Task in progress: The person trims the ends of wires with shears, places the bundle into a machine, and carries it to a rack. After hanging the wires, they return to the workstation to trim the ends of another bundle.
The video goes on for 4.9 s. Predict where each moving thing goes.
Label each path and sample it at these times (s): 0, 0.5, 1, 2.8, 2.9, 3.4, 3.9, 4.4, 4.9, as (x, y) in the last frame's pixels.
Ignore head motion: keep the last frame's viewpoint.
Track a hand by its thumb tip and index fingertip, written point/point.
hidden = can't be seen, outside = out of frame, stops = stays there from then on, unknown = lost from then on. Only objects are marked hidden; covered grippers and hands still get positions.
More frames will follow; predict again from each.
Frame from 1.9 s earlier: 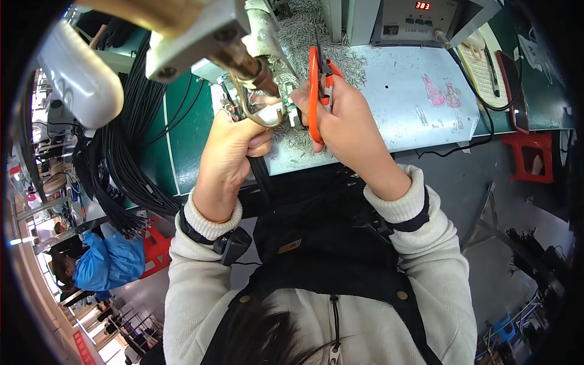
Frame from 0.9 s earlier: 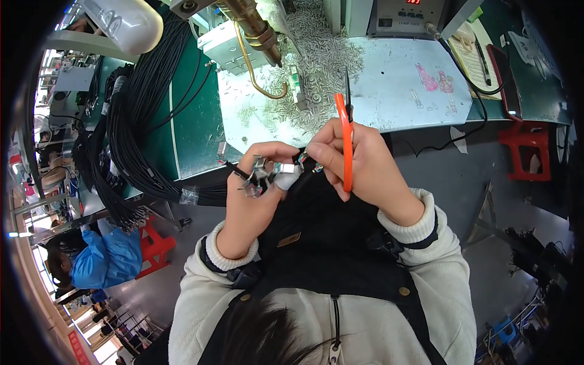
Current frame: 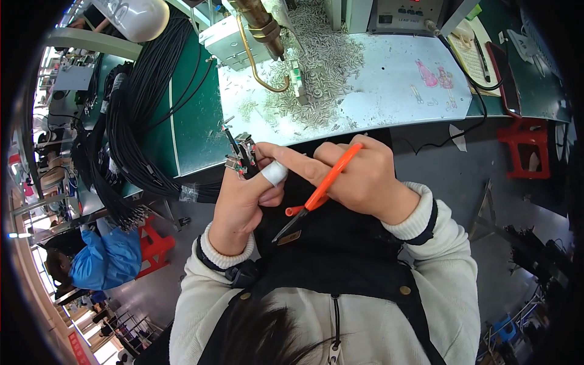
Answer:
orange-handled shears: (319, 192) (335, 163) (311, 174) (352, 97) (342, 121) (329, 157) (321, 145) (323, 191) (338, 161)
bunch of black cables with metal connectors: (245, 159) (244, 176) (234, 165) (234, 139) (254, 155) (273, 175) (246, 161) (243, 159) (257, 174)
left hand: (281, 163)/(279, 156) (285, 165)/(278, 152) (278, 160)/(273, 149) (275, 133)/(286, 127) (285, 150)/(297, 143) (307, 176)/(313, 166) (283, 163)/(278, 154) (284, 163)/(281, 153) (285, 162)/(284, 154)
right hand: (315, 167)/(302, 148) (303, 159)/(305, 157) (301, 178)/(317, 171) (315, 106)/(312, 112) (314, 120)/(317, 122) (303, 160)/(304, 155) (295, 163)/(300, 168) (310, 160)/(299, 153) (301, 159)/(303, 151)

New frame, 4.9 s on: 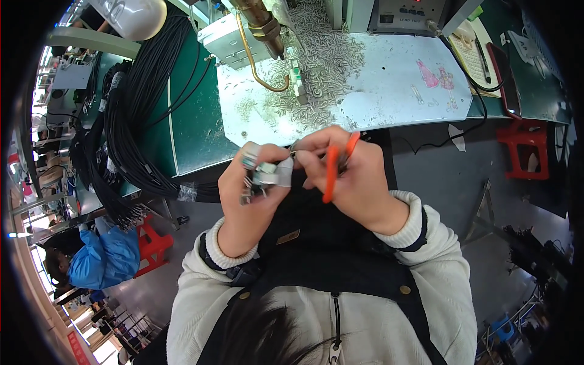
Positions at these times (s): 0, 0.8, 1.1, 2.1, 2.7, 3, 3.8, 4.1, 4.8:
orange-handled shears: (338, 162) (319, 160) (330, 73) (332, 88) (340, 136) (327, 134) (341, 158) (318, 171) (325, 70)
bunch of black cables with metal connectors: (256, 175) (241, 120) (250, 102) (242, 106) (258, 163) (244, 159) (245, 165) (228, 160) (251, 104)
left hand: (284, 163)/(283, 155) (277, 127)/(279, 122) (276, 85)/(278, 83) (272, 105)/(278, 103) (302, 167)/(302, 157) (283, 156)/(280, 145) (290, 156)/(282, 145) (280, 154)/(274, 144) (276, 83)/(278, 79)
right hand: (301, 160)/(303, 152) (297, 169)/(314, 171) (309, 78)/(315, 85) (305, 93)/(302, 94) (314, 138)/(319, 146) (298, 158)/(301, 162) (304, 156)/(305, 146) (307, 175)/(320, 166) (306, 74)/(314, 81)

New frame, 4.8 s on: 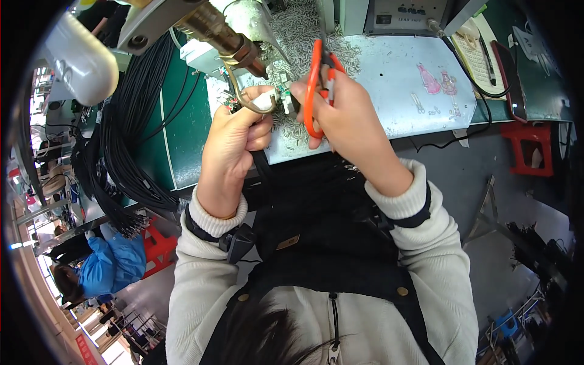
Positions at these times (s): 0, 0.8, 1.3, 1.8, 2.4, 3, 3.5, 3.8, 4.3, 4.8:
orange-handled shears: (318, 80) (312, 79) (429, 145) (418, 177) (325, 202) (338, 206) (325, 174) (320, 175) (312, 214) (320, 191)
bunch of black cables with metal connectors: (243, 119) (238, 112) (219, 170) (214, 177) (289, 188) (252, 179) (248, 187) (253, 192) (241, 184) (253, 203)
left hand: (267, 96)/(270, 90) (266, 101)/(264, 96) (262, 155)/(278, 144) (232, 164)/(248, 161) (317, 191)/(320, 171) (291, 185)/(290, 175) (284, 191)/(277, 180) (287, 194)/(281, 185) (281, 188)/(279, 179) (286, 192)/(280, 181)
right hand: (298, 86)/(307, 92) (290, 89)/(298, 94) (409, 106)/(407, 97) (359, 213)/(355, 206) (307, 199)/(307, 184) (315, 181)/(323, 179) (299, 178)/(304, 204) (294, 189)/(301, 211) (307, 188)/(282, 178) (304, 188)/(305, 179)

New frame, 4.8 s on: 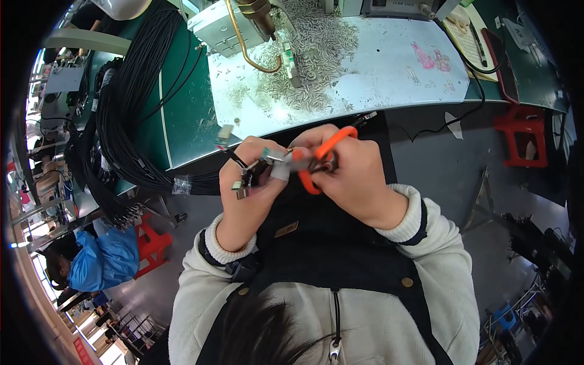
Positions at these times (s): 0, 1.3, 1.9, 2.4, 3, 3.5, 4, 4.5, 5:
orange-handled shears: (321, 160) (339, 96) (311, 48) (310, 52) (322, 106) (335, 112) (333, 110) (320, 152) (331, 180)
bunch of black cables with metal connectors: (252, 173) (240, 92) (250, 108) (247, 109) (273, 147) (285, 150) (291, 168) (268, 140) (261, 150)
left hand: (287, 161)/(280, 150) (266, 78)/(274, 74) (266, 68)/(268, 69) (268, 72)/(269, 71) (298, 145)/(313, 150) (303, 155)/(305, 137) (286, 158)/(308, 142) (295, 138)/(292, 130) (295, 150)/(292, 140)
right hand: (304, 157)/(306, 148) (308, 107)/(317, 117) (291, 57)/(298, 65) (289, 61)/(294, 67) (296, 102)/(284, 103) (304, 113)/(316, 112) (310, 125)/(329, 150) (308, 141)/(309, 133) (323, 145)/(316, 137)

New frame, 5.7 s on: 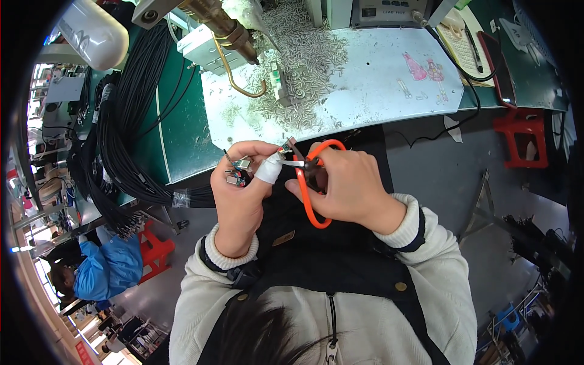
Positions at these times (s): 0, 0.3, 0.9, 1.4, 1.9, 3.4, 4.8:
orange-handled shears: (311, 175) (308, 169) (299, 64) (295, 68) (433, 132) (317, 194) (324, 82)
bunch of black cables with metal connectors: (238, 172) (238, 150) (234, 104) (231, 102) (233, 145) (237, 168) (228, 102)
left hand: (278, 162)/(271, 149) (271, 146)/(272, 137) (257, 87)/(260, 82) (256, 90)/(253, 84) (262, 131)/(278, 115) (282, 176)/(281, 160) (258, 92)/(261, 84)
right hand: (302, 179)/(317, 168) (294, 175)/(311, 172) (279, 71)/(288, 80) (278, 79)/(288, 83) (414, 92)/(421, 79) (312, 162)/(301, 156) (294, 96)/(303, 107)

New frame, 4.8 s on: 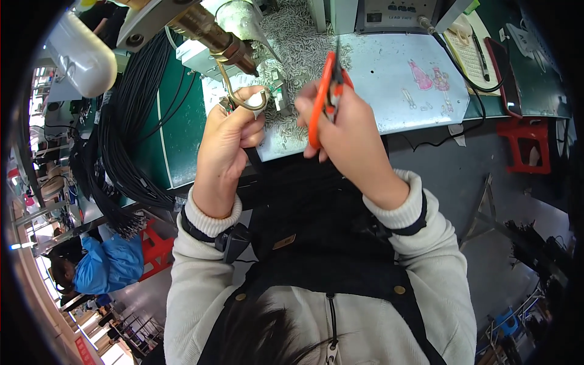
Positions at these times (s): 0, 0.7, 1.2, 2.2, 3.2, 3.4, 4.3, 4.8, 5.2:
orange-handled shears: (328, 91) (300, 73) (343, 96) (313, 195) (300, 181) (308, 174) (306, 69) (331, 92) (329, 137)
bunch of black cables with metal connectors: (230, 109) (230, 105) (227, 143) (228, 169) (223, 184) (223, 154) (224, 103) (222, 142) (286, 155)
left hand: (260, 100)/(263, 91) (258, 97)/(257, 95) (262, 127)/(272, 117) (268, 171)/(266, 161) (270, 163)/(266, 150) (267, 145)/(266, 133) (257, 96)/(255, 97) (265, 127)/(267, 113) (288, 169)/(286, 156)
right hand: (296, 106)/(305, 116) (281, 85)/(289, 87) (305, 104)/(307, 107) (302, 164)/(290, 155) (294, 188)/(311, 182) (293, 180)/(307, 180) (282, 83)/(286, 87) (296, 107)/(305, 102) (296, 151)/(304, 151)

